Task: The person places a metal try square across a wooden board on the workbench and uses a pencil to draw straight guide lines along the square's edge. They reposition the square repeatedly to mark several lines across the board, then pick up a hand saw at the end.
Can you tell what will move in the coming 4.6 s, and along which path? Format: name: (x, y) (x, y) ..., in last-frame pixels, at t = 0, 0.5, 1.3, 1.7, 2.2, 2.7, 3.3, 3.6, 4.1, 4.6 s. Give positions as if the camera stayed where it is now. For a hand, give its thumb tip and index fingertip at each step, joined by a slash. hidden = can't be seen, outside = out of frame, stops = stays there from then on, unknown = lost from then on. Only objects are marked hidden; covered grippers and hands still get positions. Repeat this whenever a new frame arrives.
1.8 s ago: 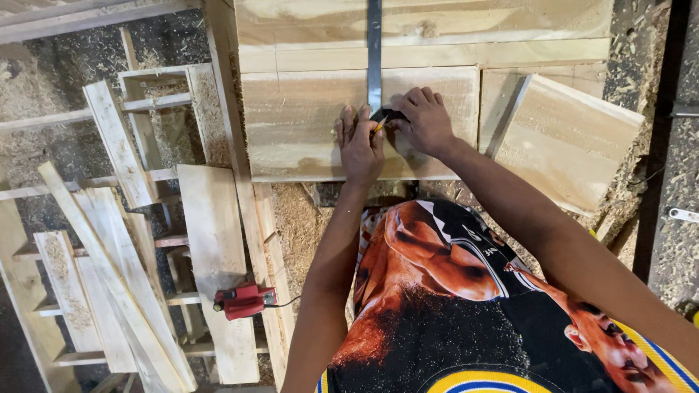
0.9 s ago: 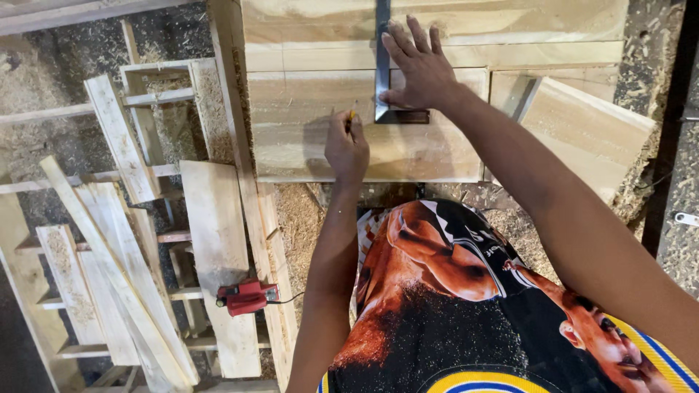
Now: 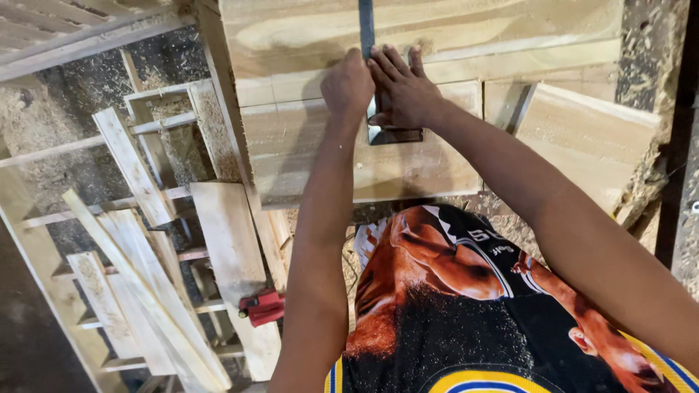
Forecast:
metal try square: (370, 96) (368, 100) (369, 99) (371, 100) (370, 99) (370, 98) (369, 98) (405, 99) (447, 93) (446, 95)
yellow pencil: hidden hidden hidden hidden hidden hidden (340, 141) (378, 155) (457, 136) (457, 135)
left hand: (367, 58)/(361, 55) (358, 59)/(357, 58) (370, 114)/(359, 112) (363, 112)/(362, 108) (366, 67)/(365, 63) (368, 114)/(364, 112) (344, 141)/(337, 137) (383, 160)/(376, 152) (455, 144)/(451, 131) (455, 143)/(450, 135)
right hand: (372, 124)/(372, 58) (369, 128)/(369, 63) (369, 125)/(369, 64) (371, 120)/(367, 58) (365, 126)/(365, 57) (367, 123)/(366, 57) (376, 144)/(382, 99) (426, 143)/(431, 125) (470, 139)/(474, 122) (472, 139)/(471, 123)

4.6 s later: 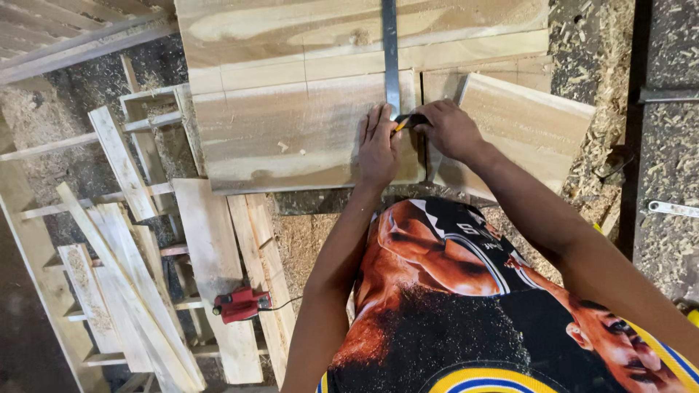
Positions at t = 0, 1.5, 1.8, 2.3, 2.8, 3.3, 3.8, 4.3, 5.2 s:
left hand: (399, 132)/(395, 124) (398, 134)/(393, 126) (400, 136)/(395, 128) (402, 139)/(398, 131) (393, 128)/(388, 121) (383, 38)/(377, 38) (376, 37)/(372, 37) (377, 55)/(376, 54) (380, 85)/(377, 85)
right hand: (419, 130)/(419, 114) (392, 96)/(392, 34) (393, 99)/(395, 39) (394, 98)/(395, 40) (393, 100)/(395, 40) (389, 96)/(390, 42) stops

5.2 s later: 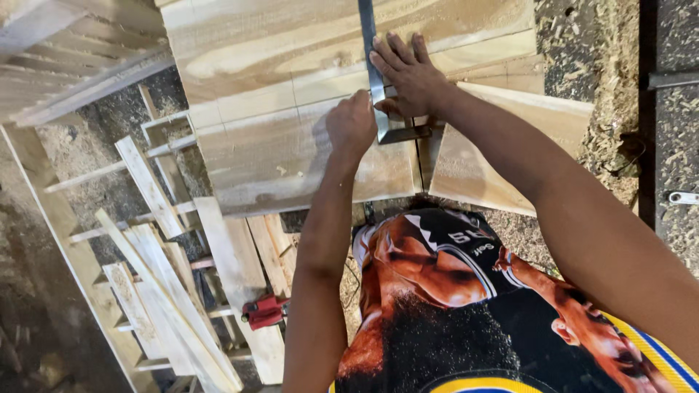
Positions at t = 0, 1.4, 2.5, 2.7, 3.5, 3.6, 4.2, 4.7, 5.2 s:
short wooden board: (511, 151) (511, 151) (511, 151) (511, 151) (511, 222) (485, 255) (298, 264) (285, 246) (276, 254)
left hand: (370, 99)/(367, 98) (373, 106)/(370, 100) (355, 208)/(354, 202) (367, 202)/(368, 201) (429, 208)/(436, 213) (399, 233)/(409, 237) (260, 255)/(269, 256) (247, 244)/(254, 246) (242, 223)/(240, 209)
right hand: (377, 107)/(373, 51) (376, 108)/(372, 50) (448, 126)/(464, 92) (565, 127)/(585, 124) (551, 251)/(558, 254) (516, 277)/(537, 269) (347, 238)/(345, 237) (336, 221)/(333, 217) (328, 230)/(326, 239)

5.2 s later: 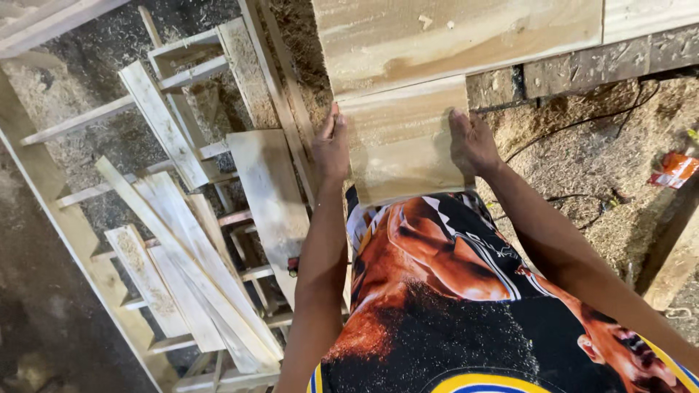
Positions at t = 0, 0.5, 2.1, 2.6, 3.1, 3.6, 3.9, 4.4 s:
metal try square: hidden hidden outside (392, 97) (381, 105) stops
right hand: (456, 117)/(450, 129) (454, 117)/(448, 125) outside (419, 145)/(409, 130) (409, 159)/(397, 144) stops

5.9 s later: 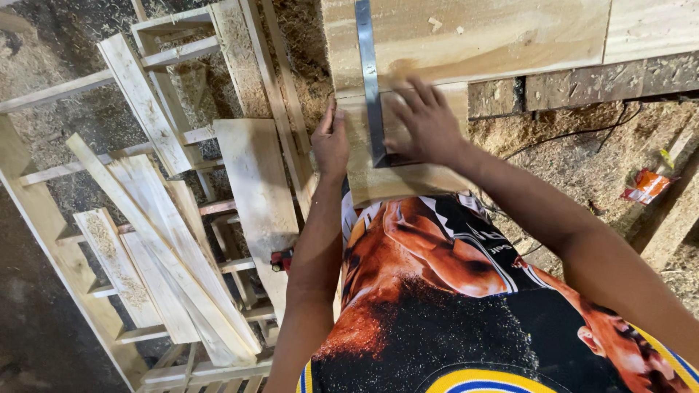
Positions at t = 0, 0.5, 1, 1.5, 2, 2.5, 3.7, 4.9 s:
metal try square: (374, 115) (372, 116) (367, 118) (368, 118) (365, 124) (365, 124) (421, 116) (426, 114)
yellow pencil: hidden hidden (350, 87) hidden hidden hidden (423, 153) (433, 160)
left hand: (341, 113)/(331, 99) (322, 117)/(314, 107) (355, 93)/(347, 87) (363, 122)/(364, 124) (355, 99)/(354, 100) (353, 85)/(348, 88) (421, 154)/(417, 130) (429, 166)/(426, 156)
right hand: (389, 146)/(389, 96) (372, 128)/(368, 71) (367, 129)/(365, 75) (367, 132)/(365, 77) (368, 134)/(363, 78) (376, 138)/(365, 81) (447, 176)/(445, 153) (454, 172)/(454, 154)

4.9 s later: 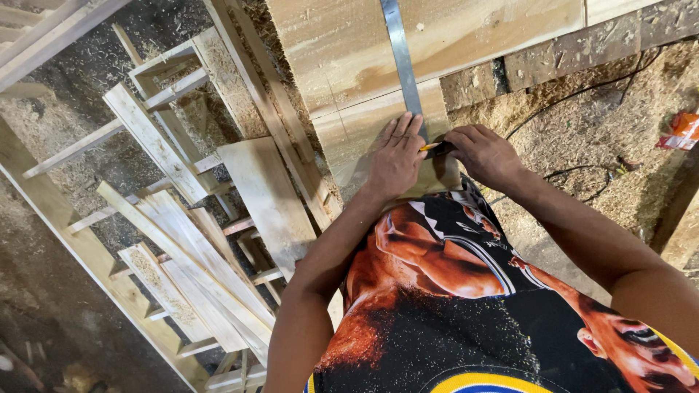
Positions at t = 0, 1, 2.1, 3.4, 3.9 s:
yellow pencil: (428, 146) (429, 146) (390, 79) hidden hidden
left hand: (425, 153)/(420, 143) (424, 153)/(421, 142) (391, 86)/(385, 80) (405, 115)/(406, 109) (401, 98)/(402, 95)
right hand: (452, 155)/(448, 137) (452, 155)/(448, 136) (416, 114)/(400, 52) (419, 116)/(403, 57) (415, 119)/(399, 58)

